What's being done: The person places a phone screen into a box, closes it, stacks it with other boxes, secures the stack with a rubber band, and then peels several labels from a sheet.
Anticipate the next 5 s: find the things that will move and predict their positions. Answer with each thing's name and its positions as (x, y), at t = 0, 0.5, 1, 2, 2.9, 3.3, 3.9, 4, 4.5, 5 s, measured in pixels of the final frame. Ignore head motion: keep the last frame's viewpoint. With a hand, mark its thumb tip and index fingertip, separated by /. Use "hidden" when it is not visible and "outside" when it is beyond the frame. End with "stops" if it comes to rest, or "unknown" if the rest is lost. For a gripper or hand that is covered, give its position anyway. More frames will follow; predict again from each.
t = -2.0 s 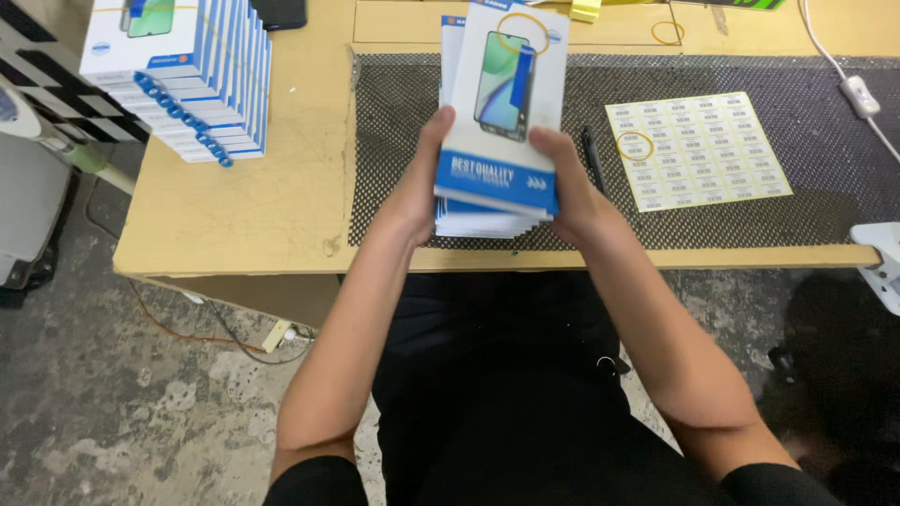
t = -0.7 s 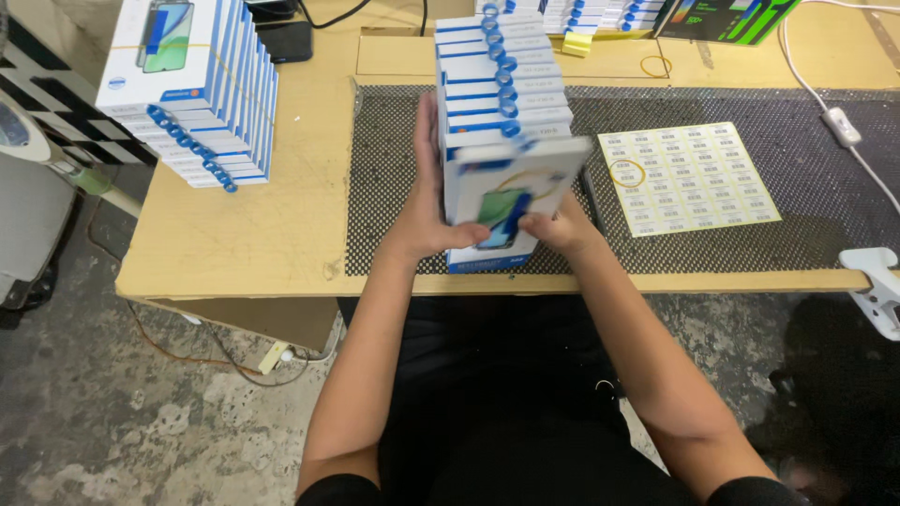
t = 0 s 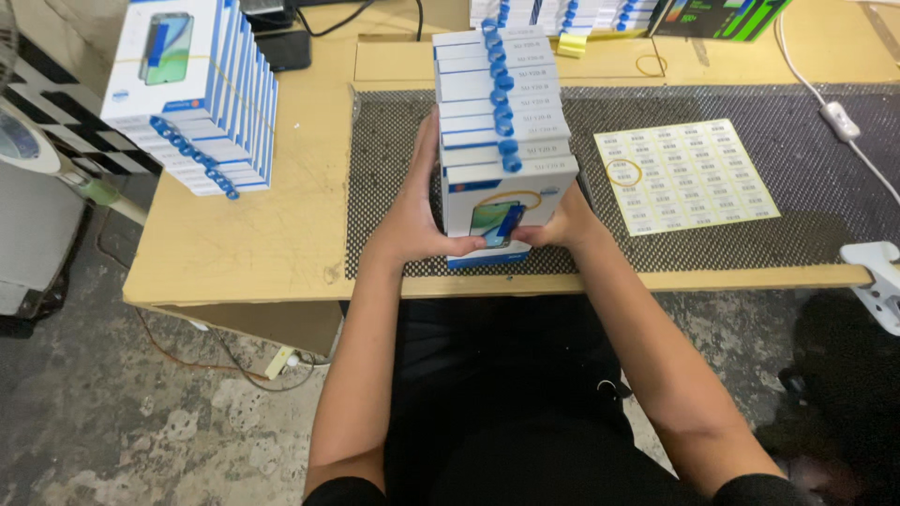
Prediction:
yellow rubber band: (509, 202) (507, 197) (510, 207) (512, 195) (509, 194) (523, 176) (504, 196) (506, 196) (524, 202) (546, 218)
left hand: (489, 258)/(433, 116) (488, 238)/(423, 120) (486, 257)/(424, 127) (475, 245)/(410, 121) (484, 256)/(427, 108) (484, 242)/(423, 106) (488, 242)/(421, 108) (481, 252)/(412, 107) (484, 252)/(418, 107) (483, 244)/(417, 107)
right hand: (511, 245)/(517, 168) (528, 228)/(491, 178) (506, 249)/(491, 194) (509, 227)/(491, 181) (515, 223)/(489, 174) (507, 228)/(494, 183) (519, 187)/(534, 187) (519, 187)/(533, 189) (532, 192)/(545, 196) (595, 261)/(568, 227)

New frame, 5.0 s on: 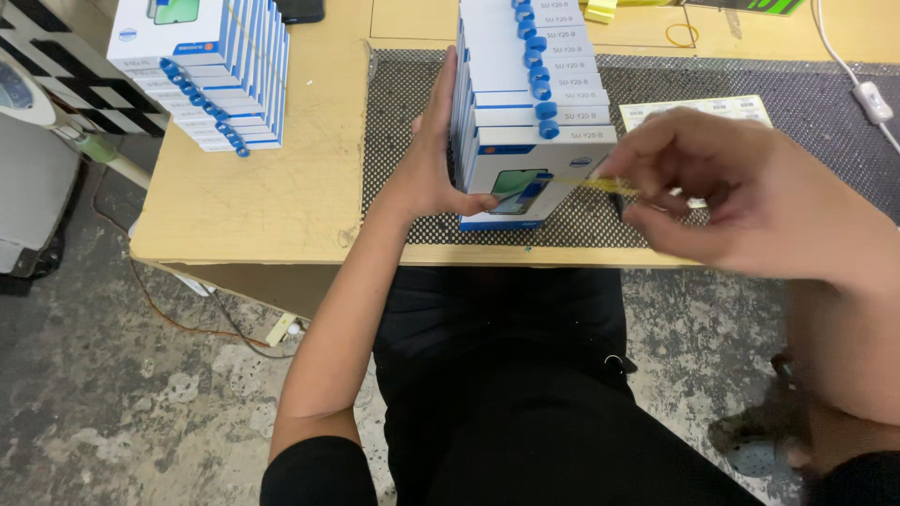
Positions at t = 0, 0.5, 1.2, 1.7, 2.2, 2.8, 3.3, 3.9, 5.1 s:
stack of white and blue phone screen boxes: (529, 112) (523, 144) (532, 117) (530, 112) stops
yellow rubber band: (584, 183) (488, 144) (575, 119) (538, 72) (527, 55) (500, 41) (492, 38) (481, 39) (528, 172)
left hand: (507, 212)/(446, 62) (499, 210)/(475, 102) (511, 213)/(452, 60) (511, 213)/(450, 62) stops
right hand: (632, 229)/(607, 193) (463, 98)/(452, 120) (491, 37)/(515, 35) (568, 67)/(563, 78) (583, 20)/(589, 28) outside/(580, 13) outside/(523, 20) (484, 2)/(469, 8) (521, 47)/(525, 61)

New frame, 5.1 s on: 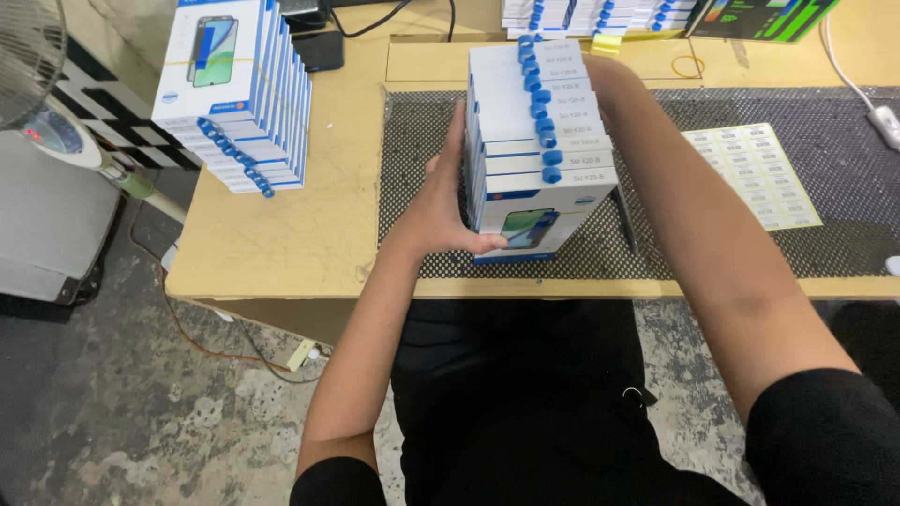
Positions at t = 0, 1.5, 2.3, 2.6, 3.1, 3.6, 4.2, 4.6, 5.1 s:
stack of white and blue phone screen boxes: (537, 148) (536, 149) (537, 148) (540, 151) (535, 148) (536, 143) (522, 145) (568, 136) (671, 145)
yellow rubber band: (541, 205) (541, 214) (538, 218) (539, 219) (535, 216) (538, 212) (534, 208) (607, 117) (712, 90)
left hand: (510, 252)/(458, 112) (459, 154)/(459, 83) (509, 197)/(454, 132) (463, 160)/(457, 90) (459, 151)/(463, 88) (516, 274)/(467, 116) (509, 269)/(473, 99) (577, 206)/(543, 76) (690, 137)/(609, 114)
right hand: (531, 88)/(536, 102) (663, 132)/(595, 61) (604, 183)/(563, 152) (654, 143)/(595, 70) (618, 148)/(559, 119) (583, 251)/(591, 113) (537, 259)/(536, 142) (630, 198)/(604, 107) (745, 148)/(672, 141)

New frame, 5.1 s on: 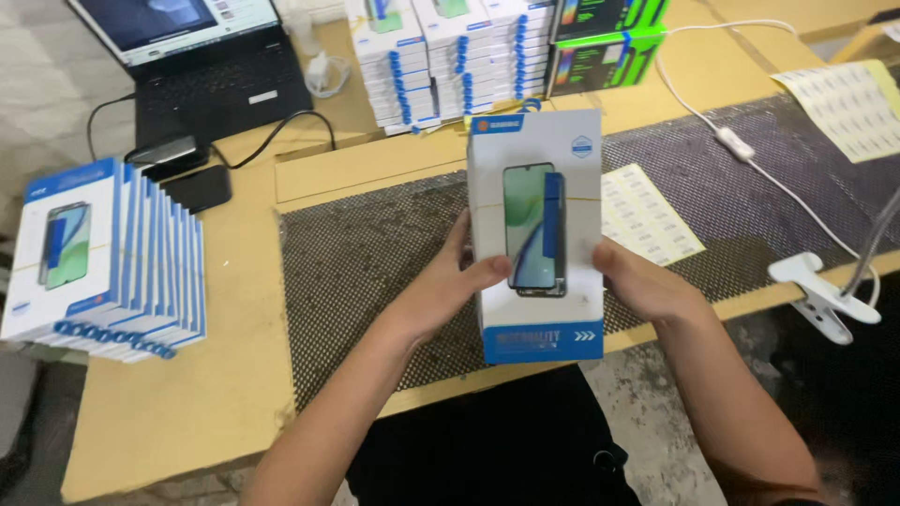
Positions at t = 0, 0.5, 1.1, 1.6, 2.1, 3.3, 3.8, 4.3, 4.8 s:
stack of white and blue phone screen boxes: (536, 232) (572, 185) (721, 185) stops
yellow rubber band: (537, 201) (573, 128) (738, 122) (732, 121) (732, 121) (732, 121) (732, 121) (732, 121) hidden
sheet of barcode labels: (644, 218) (644, 218) (644, 218) (644, 218) (601, 246) (398, 190) (415, 334) (460, 296) (446, 299)
left hand: (517, 268)/(470, 217) (554, 160)/(581, 205) (770, 121)/(695, 179) (579, 202)/(562, 176) (556, 220)/(547, 201) (311, 177)/(312, 163) (421, 288)/(444, 250) (518, 463)/(516, 445) (505, 349)/(511, 340)
right hand: (583, 246)/(536, 227) (691, 285)/(616, 205) (727, 277)/(735, 235) (771, 275)/(823, 259) (649, 290)/(657, 266) (630, 307)/(632, 284) (498, 369)/(481, 307) (521, 308)/(533, 296) (511, 352)/(518, 321)

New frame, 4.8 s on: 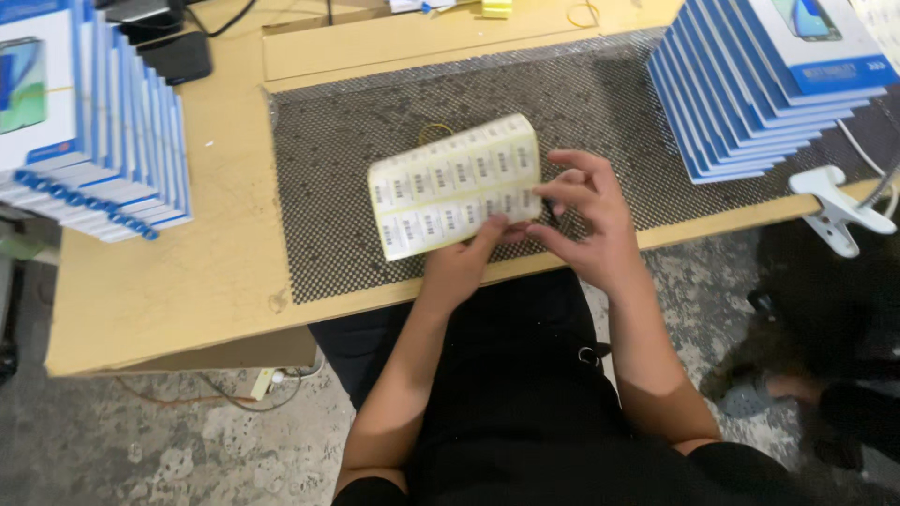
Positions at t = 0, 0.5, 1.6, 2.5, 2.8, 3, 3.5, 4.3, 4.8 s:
sheet of barcode labels: (454, 186) (503, 181) (465, 190) (514, 174) (513, 173) (510, 175) (483, 189) (457, 198) (431, 200)
small white barcode label: hidden hidden (519, 222) (664, 241) (659, 244) stops
left hand: (521, 225)/(526, 221) (545, 242)/(512, 208) (535, 236)/(511, 219) (528, 241)/(518, 223) (531, 243)/(520, 218) (526, 244)/(515, 221) (527, 248)/(519, 226) (529, 245)/(528, 233) (531, 245)/(531, 238)
right hand: (526, 231)/(538, 195) (526, 249)/(529, 239) (525, 244)/(527, 231) (655, 258)/(664, 235) (648, 258)/(655, 239) (640, 278)/(657, 246) (532, 248)/(544, 194) (535, 242)/(531, 230) (528, 248)/(519, 237)

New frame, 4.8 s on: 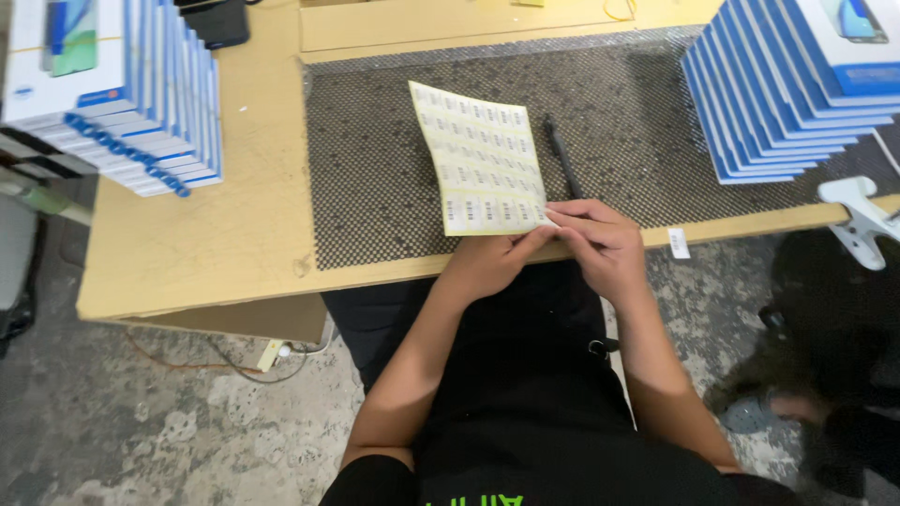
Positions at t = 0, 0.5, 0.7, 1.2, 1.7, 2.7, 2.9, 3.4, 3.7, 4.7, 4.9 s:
sheet of barcode labels: (481, 162) (489, 153) (512, 160) (518, 145) (518, 144) (501, 159) (497, 170) (499, 177) (493, 178) stops
small white barcode label: (536, 214) (540, 221) (600, 210) (676, 236) (672, 240) stops
left hand: (562, 227)/(560, 223) (552, 234)/(554, 229) (543, 245)/(529, 253) (548, 238)/(557, 220) (549, 239)/(556, 214) (547, 235)/(551, 225) (535, 235)/(549, 242) (558, 229)/(549, 197) (550, 223)/(544, 191) (541, 217)/(548, 220) (540, 218)/(548, 219)
right hand: (554, 235)/(546, 223) (550, 242)/(553, 239) (619, 218)/(619, 225) (666, 249)/(673, 232) (663, 254)/(672, 234) (647, 295)/(660, 274) (597, 266)/(601, 233) (553, 232)/(563, 188) (551, 226)/(556, 191) (568, 216)/(574, 199) (569, 215)/(571, 210)

